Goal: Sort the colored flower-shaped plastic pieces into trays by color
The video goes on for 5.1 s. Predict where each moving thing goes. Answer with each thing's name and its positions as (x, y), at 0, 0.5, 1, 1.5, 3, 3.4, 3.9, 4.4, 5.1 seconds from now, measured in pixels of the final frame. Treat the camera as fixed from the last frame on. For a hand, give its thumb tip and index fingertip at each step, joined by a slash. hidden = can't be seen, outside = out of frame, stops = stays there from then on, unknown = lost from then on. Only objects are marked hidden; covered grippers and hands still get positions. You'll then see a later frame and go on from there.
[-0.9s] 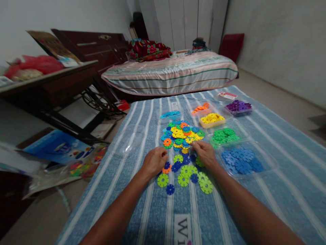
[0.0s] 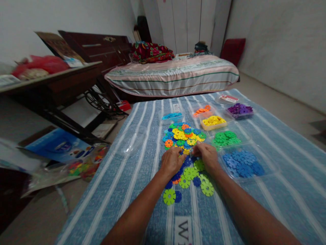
clear plastic tray: (130, 141) (130, 141) (130, 141) (130, 141) (130, 141) (130, 141) (128, 144) (135, 153) (131, 162)
yellow flower piece: (186, 152) (184, 152) (207, 131) (224, 144) stops
left hand: (185, 156)/(182, 156) (184, 156)/(182, 155) (202, 133)/(200, 131) (176, 159)/(177, 158) (196, 180)/(191, 164) (196, 177)/(192, 164) (135, 146)/(134, 141) (142, 155)/(143, 153) (178, 176)/(179, 176)

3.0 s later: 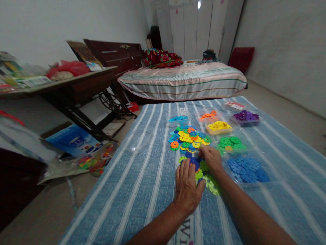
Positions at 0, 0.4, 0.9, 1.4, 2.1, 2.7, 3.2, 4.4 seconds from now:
clear plastic tray: (137, 141) (137, 141) (137, 142) (144, 149) (146, 154) stops
lime green flower piece: (173, 193) (173, 193) (173, 193) (173, 193) (173, 193) (191, 184) (190, 182) (158, 145)
left hand: (200, 180)/(195, 165) (200, 178)/(197, 165) (144, 144)/(143, 139) (150, 152)/(150, 151) (183, 174)/(184, 175) (191, 184)/(189, 181) (188, 180)/(184, 183) (160, 155)/(158, 157)

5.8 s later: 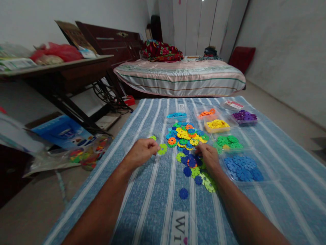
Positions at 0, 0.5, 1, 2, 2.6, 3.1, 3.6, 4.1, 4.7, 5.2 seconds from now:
lime green flower piece: (162, 149) (153, 139) stops
dark blue flower piece: (187, 171) (188, 171) (188, 170) (141, 146) (140, 151) stops
dark blue flower piece: (184, 193) (184, 193) (184, 193) (184, 193) (184, 193) (187, 191) (171, 167) (139, 149) (137, 151) (137, 151)
left hand: (159, 148)/(157, 153) (152, 136)/(151, 137) (190, 174)/(186, 172) (140, 151)/(140, 152) (167, 166)/(165, 171) (184, 195)/(185, 193) (170, 166)/(168, 170) (137, 146)/(138, 150) (189, 175)/(187, 177) (198, 184)/(198, 182)

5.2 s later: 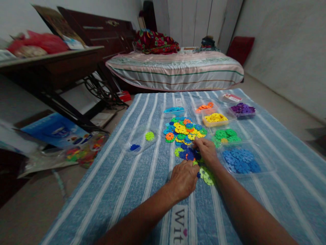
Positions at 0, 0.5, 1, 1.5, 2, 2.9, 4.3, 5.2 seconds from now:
dark blue flower piece: (198, 175) (149, 138) (134, 147) stops
lime green flower piece: (193, 166) (193, 166) (193, 166) (193, 166) (195, 169) (150, 138) (146, 138) (146, 138)
bunch of lime green flower pieces: (207, 177) (207, 177) (207, 177) (207, 177) (207, 177) (207, 177) (209, 179) (170, 145)
left hand: (196, 178)/(196, 176) (149, 138)/(150, 138) (133, 138)/(133, 140) (192, 168)/(186, 169) (194, 170)/(190, 169) (148, 137)/(147, 136) (211, 178)/(202, 172) (170, 144)/(169, 146)

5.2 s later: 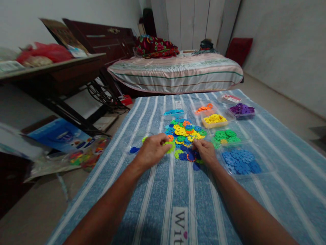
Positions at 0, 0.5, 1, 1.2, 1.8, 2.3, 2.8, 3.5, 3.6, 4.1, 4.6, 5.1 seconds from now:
bunch of lime green flower pieces: (170, 147) (148, 139) stops
dark blue flower piece: hidden hidden hidden hidden hidden hidden (187, 159) (192, 161) (191, 162) (149, 138) (137, 146) (137, 146)
left hand: (170, 146)/(168, 148) (145, 135)/(145, 135) (160, 138)/(159, 140) (174, 152)/(173, 154) (184, 158)/(182, 157) (186, 162)/(185, 159) (186, 163)/(189, 157) (187, 164)/(186, 165) (188, 165)/(185, 166) (148, 140)/(142, 144) (133, 146)/(132, 146) (164, 150)/(162, 154)

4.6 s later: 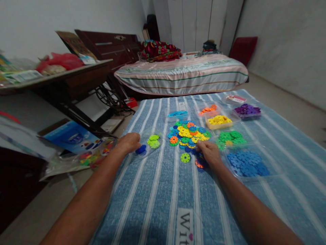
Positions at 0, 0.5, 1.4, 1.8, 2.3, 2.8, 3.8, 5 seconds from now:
dark blue flower piece: hidden hidden hidden hidden (201, 161) (181, 149) hidden (143, 145)
orange flower piece: (199, 164) (199, 164) (199, 164) (199, 164) (199, 164) (199, 164) (199, 164) (192, 154)
left hand: (139, 146)/(138, 146) (169, 150)/(166, 155) (204, 164)/(202, 159) (203, 167)/(201, 164) (202, 168)/(199, 164) (180, 150)/(178, 152) (158, 144)/(157, 147) (189, 156)/(185, 159)

